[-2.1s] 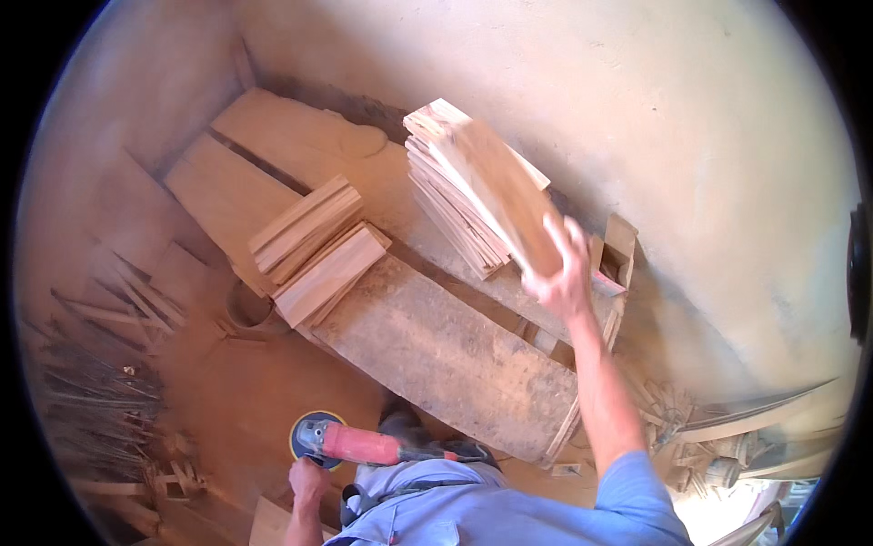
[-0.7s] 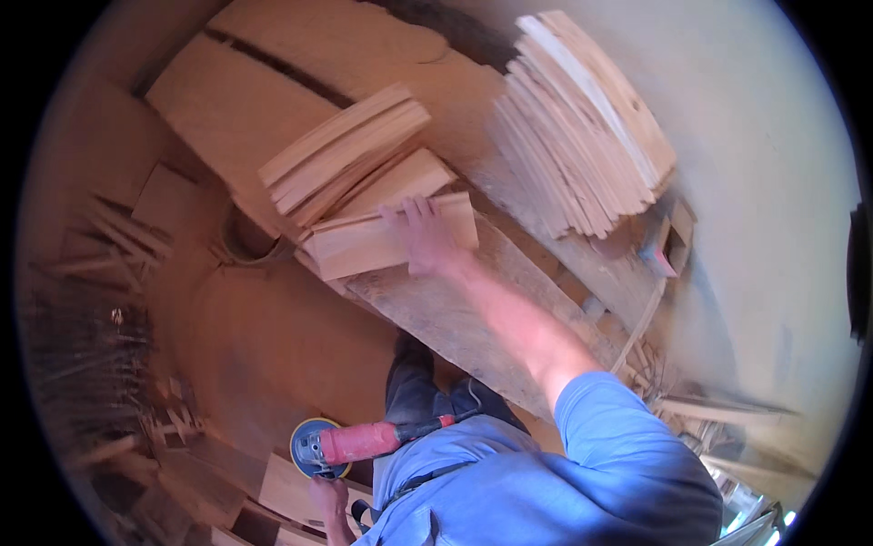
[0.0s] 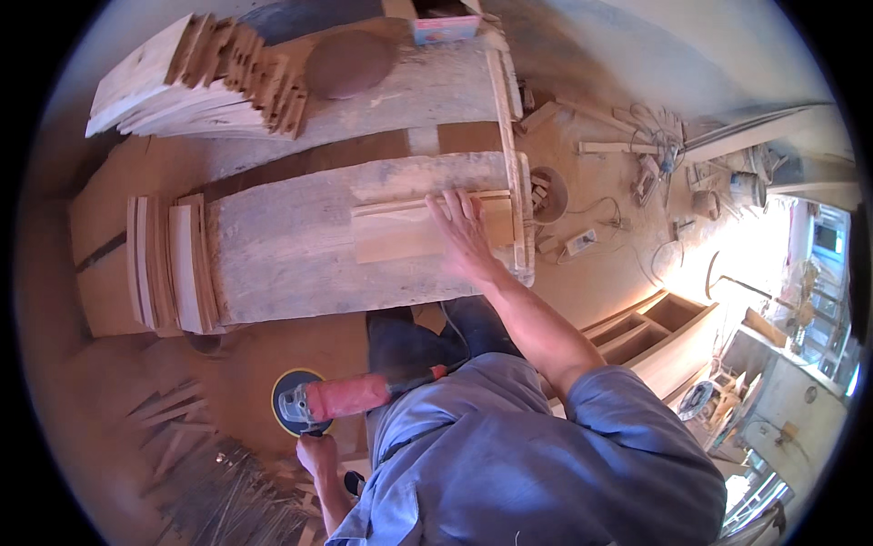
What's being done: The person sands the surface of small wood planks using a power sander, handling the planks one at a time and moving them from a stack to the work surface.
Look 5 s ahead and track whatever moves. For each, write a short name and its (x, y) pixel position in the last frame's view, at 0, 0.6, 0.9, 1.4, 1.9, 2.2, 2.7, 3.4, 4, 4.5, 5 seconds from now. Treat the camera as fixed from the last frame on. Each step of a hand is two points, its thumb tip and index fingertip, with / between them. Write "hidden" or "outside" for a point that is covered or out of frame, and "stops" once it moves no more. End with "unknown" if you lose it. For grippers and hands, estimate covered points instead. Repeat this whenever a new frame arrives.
red power sander with yellow-rimmed disc: (336, 399) (378, 310) (473, 248) (436, 270) (421, 279) (498, 277) (491, 268) (481, 277) (466, 295) (492, 312) (494, 279)
left hand: (323, 440)/(319, 437) (345, 342)/(337, 343) (421, 274)/(418, 266) (387, 287)/(384, 284) (380, 291)/(373, 288) (448, 281)/(446, 281) (443, 272)/(437, 268) (434, 291)/(425, 285) (418, 314)/(410, 310) (451, 317)/(443, 308) (454, 273)/(444, 269)
right hand: (450, 244)/(433, 197) (443, 369)/(442, 353) (516, 328)/(517, 321) (481, 349)/(487, 344) (472, 350)/(474, 343) (513, 367)/(517, 362) (508, 356)/(512, 347) (500, 362)/(506, 355) (493, 372)/(497, 359) (506, 383)/(512, 379) (512, 358)/(513, 350)

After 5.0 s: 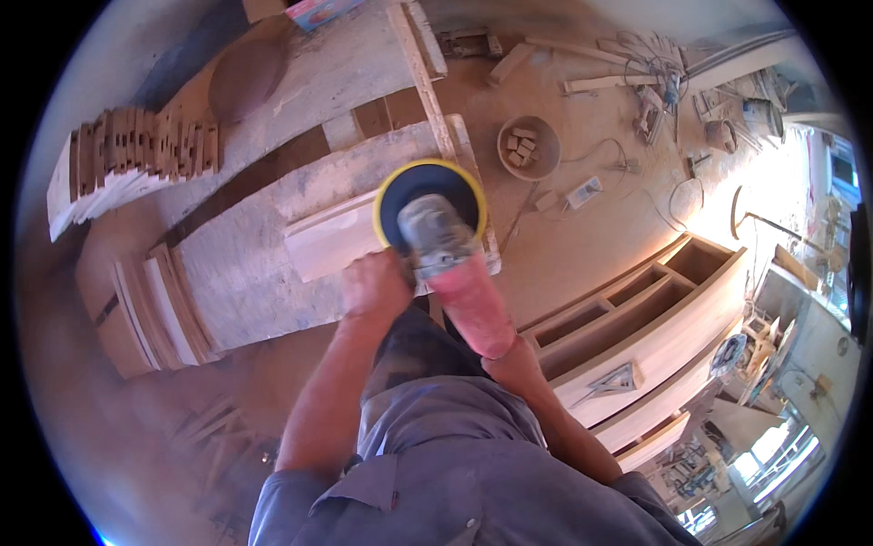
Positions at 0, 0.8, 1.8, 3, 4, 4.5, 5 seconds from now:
red power sander with yellow-rimmed disc: (453, 268) (468, 265) (458, 241) (392, 262) (511, 275) (371, 307) (525, 280)
left hand: (400, 272)/(390, 269) (417, 272)/(406, 265) (387, 250)/(386, 248) (335, 288)/(336, 284) (452, 285)/(452, 280) (344, 323)/(330, 319) (463, 284)/(462, 282)
right hand: (489, 353)/(491, 342) (492, 359)/(499, 354) (485, 339)/(494, 338) (456, 349)/(463, 350) (517, 371)/(525, 367) (446, 362)/(453, 350) (525, 375)/(533, 374)

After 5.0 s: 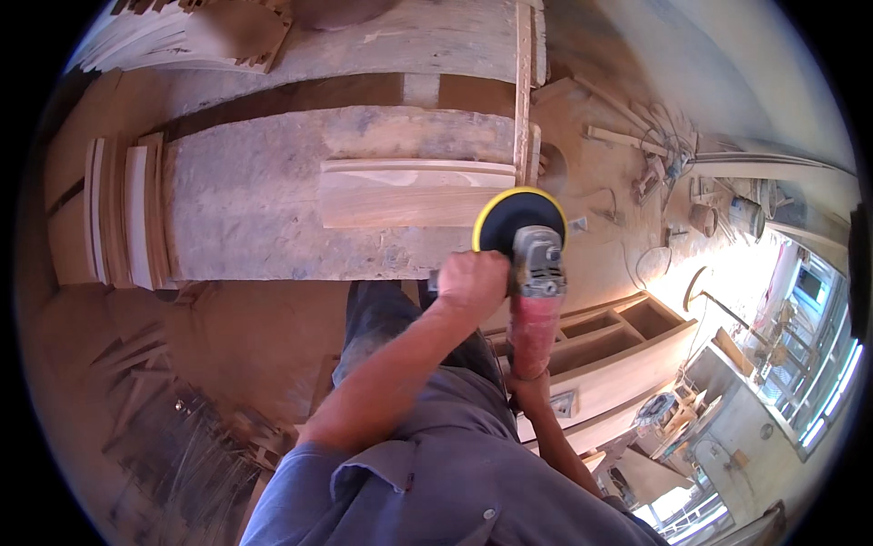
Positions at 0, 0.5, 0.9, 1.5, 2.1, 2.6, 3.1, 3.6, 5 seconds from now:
red power sander with yellow-rimmed disc: (536, 289) (471, 274) (344, 285) (291, 354) (299, 357) (292, 351) (319, 288) (478, 230) (440, 241)
small grooved wood plank: (416, 194) (416, 194) (416, 194) (419, 190) (411, 173) (421, 192) stops
left hand: (487, 278)/(484, 275) (409, 275)/(407, 270) (307, 305)/(294, 299) (264, 391)/(261, 391) (274, 397)/(271, 396) (265, 390)/(264, 384) (284, 322)/(273, 320) (410, 247)/(407, 238) (369, 250)/(367, 245)
right hand: (505, 377)/(511, 378) (478, 361)/(486, 358) (413, 352)/(421, 334) (438, 219)/(417, 164) (432, 160)/(414, 131) (431, 216)/(412, 159) (402, 369)/(399, 332) (497, 334)/(506, 335) (459, 348)/(464, 331)

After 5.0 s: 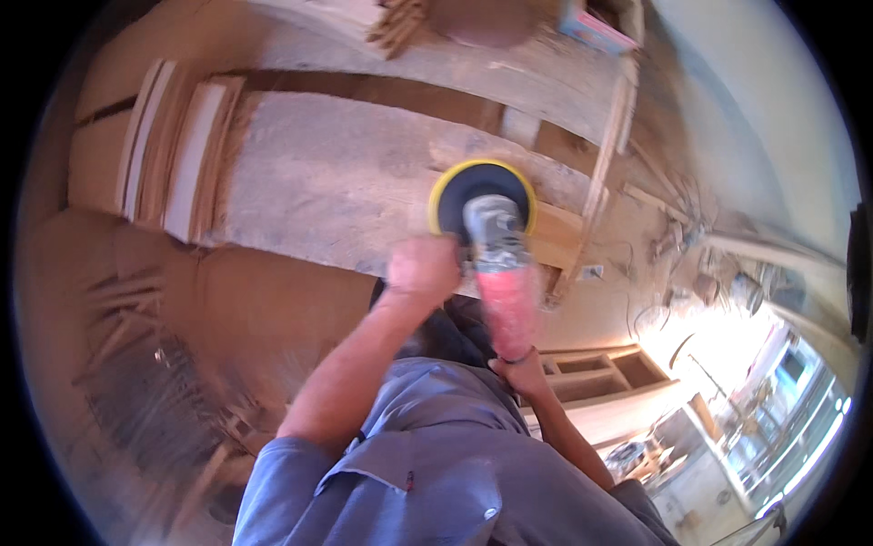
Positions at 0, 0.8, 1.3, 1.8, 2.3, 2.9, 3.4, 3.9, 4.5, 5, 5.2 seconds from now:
red power sander with yellow-rimmed disc: (502, 268) (555, 309) (508, 303) (492, 317) (487, 322) (489, 324) (526, 283) (550, 288) (526, 249) (489, 258) (499, 270)
left hand: (443, 262)/(440, 257) (523, 290)/(519, 284) (483, 302)/(474, 288) (475, 317)/(465, 298) (476, 325)/(465, 308) (474, 324)/(461, 309) (494, 271)/(488, 257) (524, 274)/(515, 265) (476, 238)/(470, 232) (430, 256)/(427, 250) (439, 272)/(438, 266)
right hand: (492, 365)/(496, 350) (509, 388)/(513, 380) (496, 390)/(501, 377) (487, 400)/(492, 386) (482, 404)/(487, 391) (482, 404)/(487, 391) (506, 374)/(508, 359) (519, 375)/(520, 365) (505, 352)/(513, 356) (484, 361)/(492, 361) (493, 366)/(500, 369)

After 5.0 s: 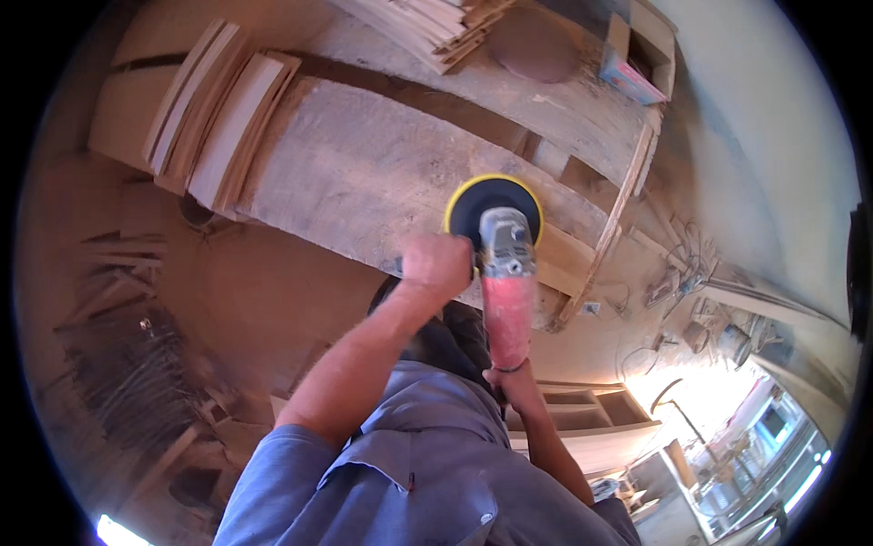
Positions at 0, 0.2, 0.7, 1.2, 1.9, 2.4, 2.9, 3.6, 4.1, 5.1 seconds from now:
red power sander with yellow-rimmed disc: (507, 276) (515, 288) (549, 303) (500, 265) (590, 319) (568, 292) (516, 251) (382, 295) (349, 359) (302, 322)
small grooved wood plank: (525, 246) (525, 246) (525, 246) (525, 246) (525, 246) (525, 246) (525, 246) (525, 246) (520, 228) outside
left hand: (455, 265)/(453, 259) (461, 282)/(460, 276) (507, 288)/(505, 288) (461, 264)/(452, 258) (565, 302)/(560, 301) (530, 284)/(527, 282) (464, 251)/(460, 245) (344, 326)/(330, 329) (341, 409)/(336, 408) (286, 361)/(287, 362)
right hand: (487, 374)/(495, 375) (494, 381)/(501, 384) (515, 390)/(520, 389) (505, 362)/(512, 361) (543, 397)/(548, 398) (542, 383)/(549, 384) (512, 355)/(520, 348) (464, 357)/(461, 324) (535, 269)/(546, 222) outside

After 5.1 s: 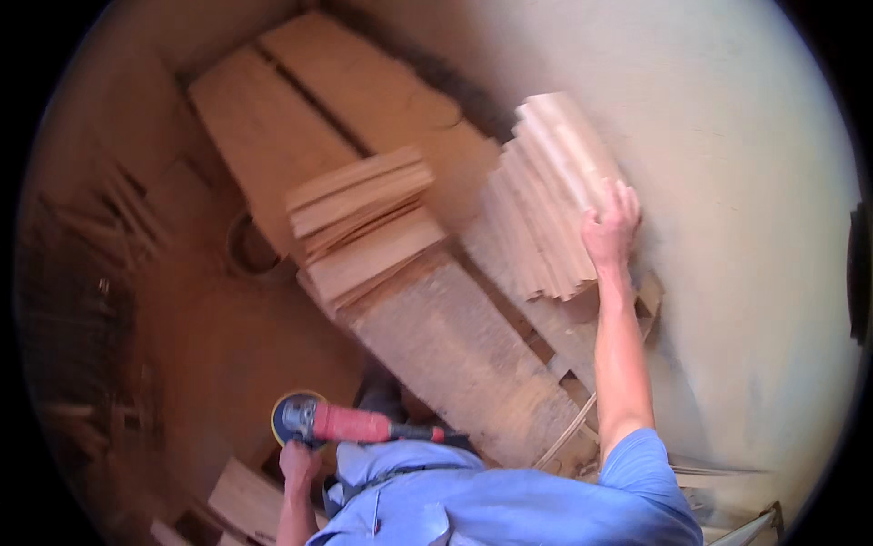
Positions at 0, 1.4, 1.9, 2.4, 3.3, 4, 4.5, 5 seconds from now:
red power sander with yellow-rimmed disc: (338, 422) (331, 425) (373, 441) (466, 430) (514, 445) (507, 465) (526, 478) (514, 459)
small grooved wood plank: (377, 255) (488, 383) (526, 426) stops
left hand: (312, 447)/(308, 447) (301, 448)/(297, 445) (340, 464)/(332, 459) (453, 435)/(436, 428) (492, 431)/(487, 429) (497, 451)/(493, 447) (517, 464)/(513, 459) (509, 448)/(502, 443)
right hand: (586, 209)/(594, 181) (493, 407)/(506, 369) (521, 440)/(543, 414) (460, 488)/(462, 473) (481, 498)/(481, 500) (472, 517)/(475, 513) (487, 521)/(486, 520) (481, 511)/(480, 508)

